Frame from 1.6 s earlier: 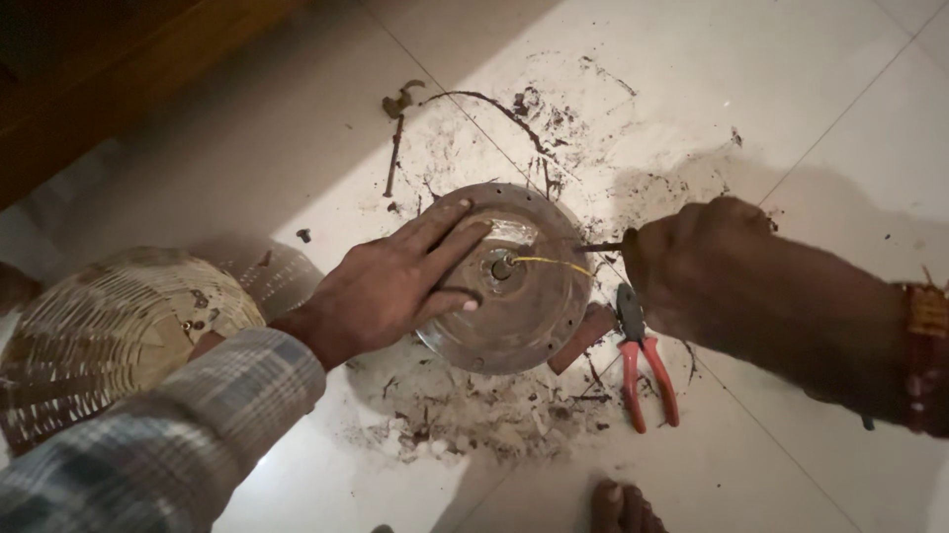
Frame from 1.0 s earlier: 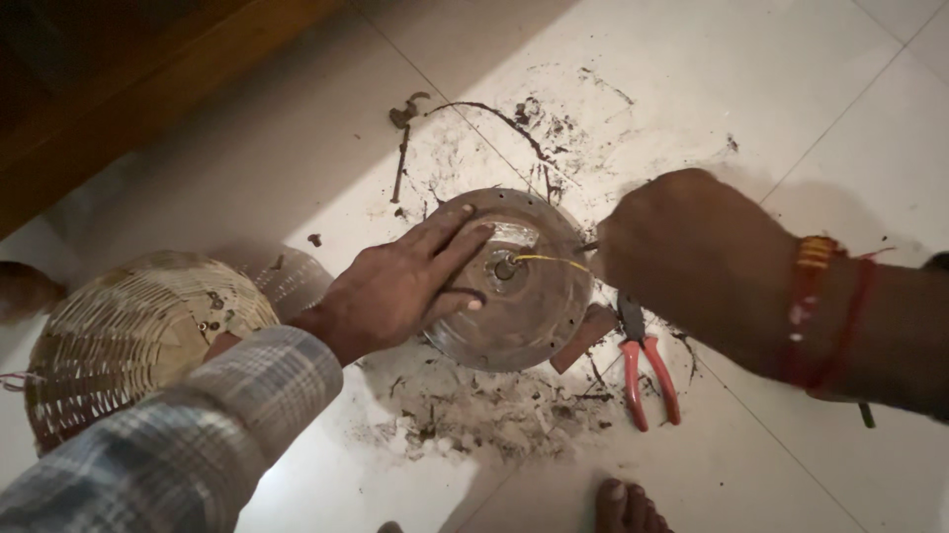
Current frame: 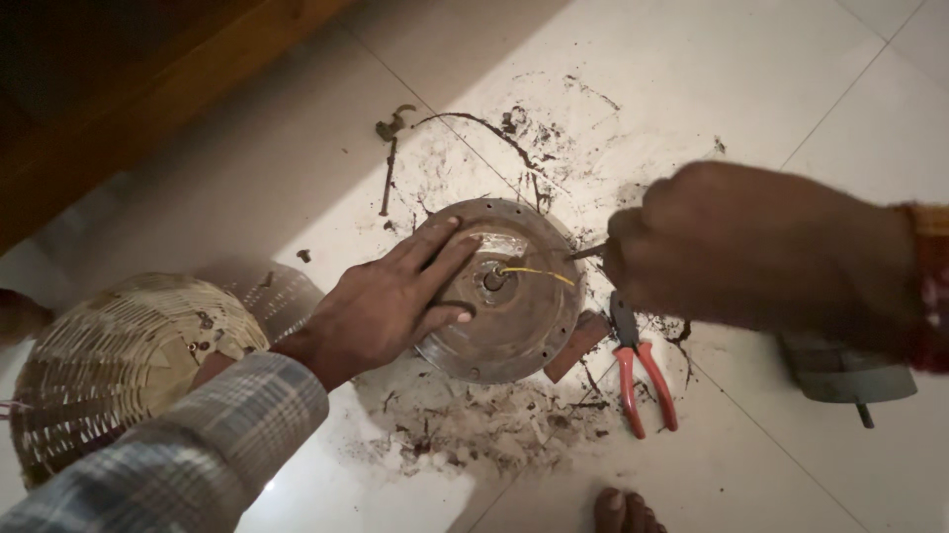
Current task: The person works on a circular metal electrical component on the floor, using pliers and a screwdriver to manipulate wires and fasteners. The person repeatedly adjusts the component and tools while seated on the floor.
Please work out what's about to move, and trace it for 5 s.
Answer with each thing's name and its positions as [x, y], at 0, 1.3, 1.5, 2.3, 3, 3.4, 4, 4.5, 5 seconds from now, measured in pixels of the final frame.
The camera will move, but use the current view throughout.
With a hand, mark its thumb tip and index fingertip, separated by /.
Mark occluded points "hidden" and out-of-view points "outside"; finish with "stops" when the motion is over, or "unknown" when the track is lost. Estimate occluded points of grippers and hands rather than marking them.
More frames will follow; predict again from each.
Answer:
dark metal screwdriver: [608, 247] [625, 245] hidden hidden [611, 228] [593, 240] [612, 221] [633, 201] [628, 195]
left hand: [468, 316]/[467, 240] [461, 320]/[464, 236] [463, 321]/[463, 238] [461, 323]/[464, 239] [464, 321]/[462, 239] [465, 322]/[462, 239] [463, 326]/[464, 243] [460, 327]/[457, 235] [498, 302]/[540, 265]
right hand: [676, 272]/[689, 253] [687, 282]/[715, 278] [719, 347]/[780, 335] [646, 297]/[659, 307] [664, 216]/[685, 230] [652, 230]/[661, 236] [621, 227]/[633, 238] [572, 232]/[572, 213] [574, 134]/[598, 177]

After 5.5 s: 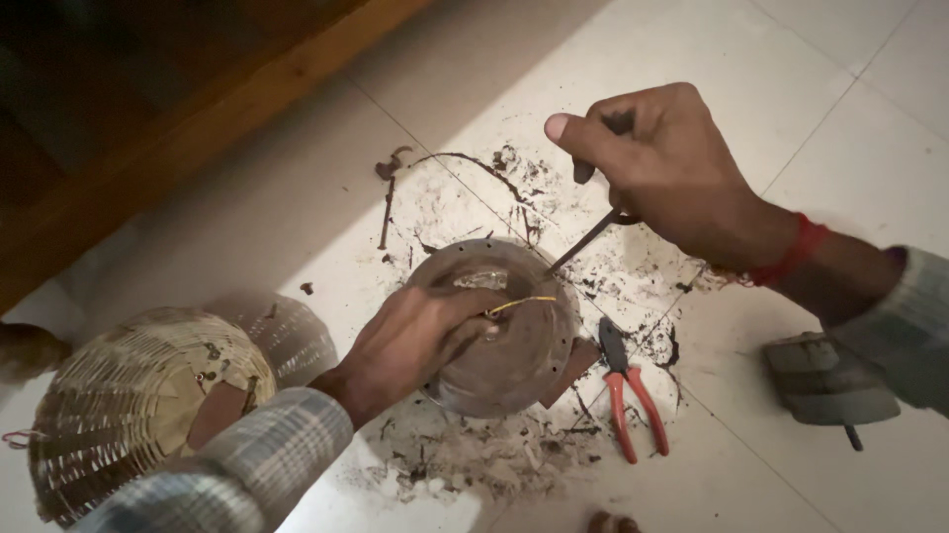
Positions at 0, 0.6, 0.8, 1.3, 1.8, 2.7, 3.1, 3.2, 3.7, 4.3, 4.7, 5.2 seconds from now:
round metal fan motor housing with yellow wire: [489, 326] [488, 328] [488, 327] [473, 320] [472, 305] [473, 308] [473, 308] [471, 308] [465, 308] stops
dark metal screwdriver: [608, 221] [606, 222] [610, 236] [579, 216] [583, 221] [570, 204] [557, 200] [549, 195] [542, 223] [560, 239] stops
left hand: [484, 328]/[510, 299] [489, 330]/[519, 291] [486, 326]/[521, 289] [487, 321]/[477, 271] [480, 293]/[478, 277] [481, 301]/[476, 288] [483, 302]/[476, 285] [486, 300]/[481, 280] [487, 297]/[473, 295] [491, 300]/[477, 292] [491, 303]/[475, 300] [493, 295]/[478, 283]
right hand: [552, 125]/[586, 188] [574, 194]/[595, 198] [636, 235]/[645, 236] [613, 229]/[611, 217] [606, 226]/[594, 216] [601, 202]/[585, 189] [584, 178]/[577, 181] [581, 166]/[585, 169] [595, 185]/[607, 182] [635, 214]/[620, 201] [634, 230]/[641, 223] [615, 224]/[628, 221]

